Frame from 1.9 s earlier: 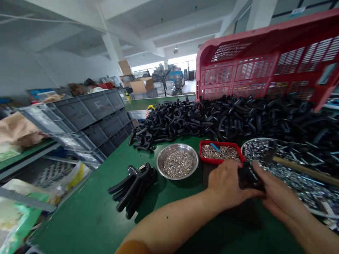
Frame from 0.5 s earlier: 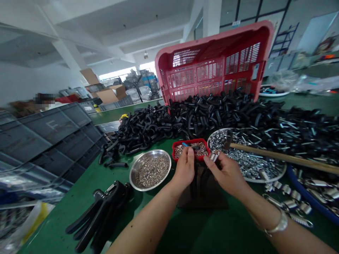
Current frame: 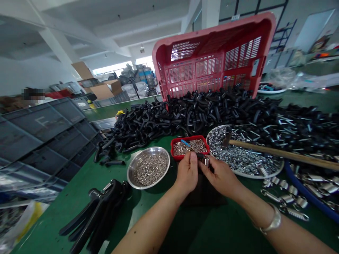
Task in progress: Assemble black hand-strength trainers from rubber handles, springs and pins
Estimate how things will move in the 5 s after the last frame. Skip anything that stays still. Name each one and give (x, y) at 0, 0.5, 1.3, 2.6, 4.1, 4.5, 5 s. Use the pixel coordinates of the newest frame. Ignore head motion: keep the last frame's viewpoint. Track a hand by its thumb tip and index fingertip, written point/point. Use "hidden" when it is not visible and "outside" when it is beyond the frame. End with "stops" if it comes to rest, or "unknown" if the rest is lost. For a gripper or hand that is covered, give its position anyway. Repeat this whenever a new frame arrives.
black rubber handle with spring: (204, 176) (204, 181) (204, 177) (190, 170) (196, 172) (196, 171) (199, 171)
black rubber handle: (197, 178) (194, 179) (183, 185) (188, 183) (189, 185) (189, 184) (192, 184)
left hand: (194, 152)/(199, 161) (202, 160)/(200, 163) (218, 191)/(198, 159) (186, 151)/(183, 149) (193, 168)/(193, 168) (191, 167)/(191, 168) (200, 175)/(195, 170)
right hand: (200, 162)/(200, 164) (197, 168)/(196, 170) (199, 164)/(193, 167) (200, 143)/(199, 144) (212, 172)/(203, 164) stops

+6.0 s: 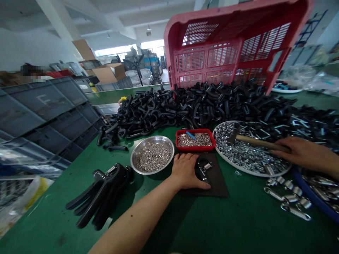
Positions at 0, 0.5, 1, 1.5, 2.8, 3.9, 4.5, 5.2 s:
black rubber handle with spring: (200, 165) (199, 166) (198, 162) (204, 174) (199, 180) (197, 181) stops
black rubber handle: (198, 174) (198, 174) (199, 175) (191, 165) (192, 160) stops
wooden-handled hammer: (270, 145) (242, 171) (281, 150) (270, 153) stops
small blue-handled tool: (191, 136) (191, 136) (191, 136) (191, 136) (190, 133) (221, 153) stops
left hand: (212, 189)/(199, 156) (211, 190)/(199, 156) (209, 187)/(199, 164) (198, 145)/(200, 163) (195, 158)/(192, 151) stops
right hand: (269, 152)/(275, 148) (252, 181)/(239, 165) (278, 153)/(275, 146) (212, 162)/(207, 158) (193, 136)/(192, 134) (207, 157)/(211, 157) stops

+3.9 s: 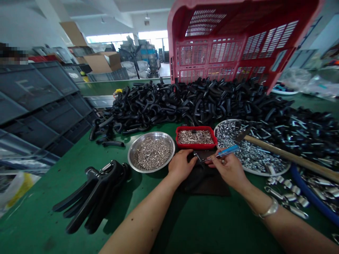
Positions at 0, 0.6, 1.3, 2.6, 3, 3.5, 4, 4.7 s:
black rubber handle: (192, 159) (191, 160) (191, 159) (186, 168) (186, 168) (186, 168) (200, 166) (200, 166)
small blue-handled tool: (226, 152) (224, 149) (226, 150) (199, 127) stops
left hand: (196, 157)/(193, 150) (195, 157)/(194, 151) (196, 158)/(193, 151) (164, 157)/(163, 154) (157, 149)/(157, 149) (161, 145)/(161, 145) (199, 161)/(198, 161) (198, 161)/(196, 161)
right hand: (210, 156)/(214, 155) (209, 154)/(215, 154) (210, 156)/(215, 154) (198, 135)/(198, 135) unknown

